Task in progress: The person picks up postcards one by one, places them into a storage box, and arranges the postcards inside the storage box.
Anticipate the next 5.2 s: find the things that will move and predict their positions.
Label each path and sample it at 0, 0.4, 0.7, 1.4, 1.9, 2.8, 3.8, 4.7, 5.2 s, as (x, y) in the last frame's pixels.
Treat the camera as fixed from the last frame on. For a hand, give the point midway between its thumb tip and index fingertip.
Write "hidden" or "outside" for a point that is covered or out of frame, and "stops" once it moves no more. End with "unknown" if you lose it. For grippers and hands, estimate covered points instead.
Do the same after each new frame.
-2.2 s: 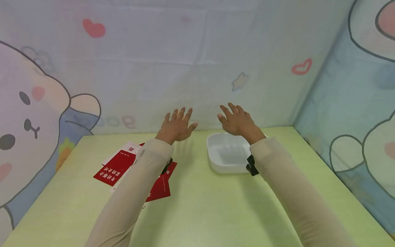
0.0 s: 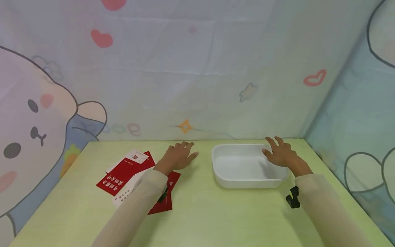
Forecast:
white plastic storage box: (249, 165) (249, 165) (249, 165) (249, 167) (249, 167) (243, 168) (233, 169) (228, 169) (225, 169)

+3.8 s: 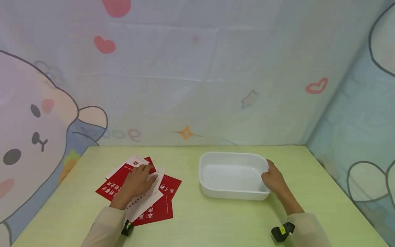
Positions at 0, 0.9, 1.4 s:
white plastic storage box: (235, 176) (229, 175) (226, 175)
left hand: (164, 167) (148, 168) (139, 173)

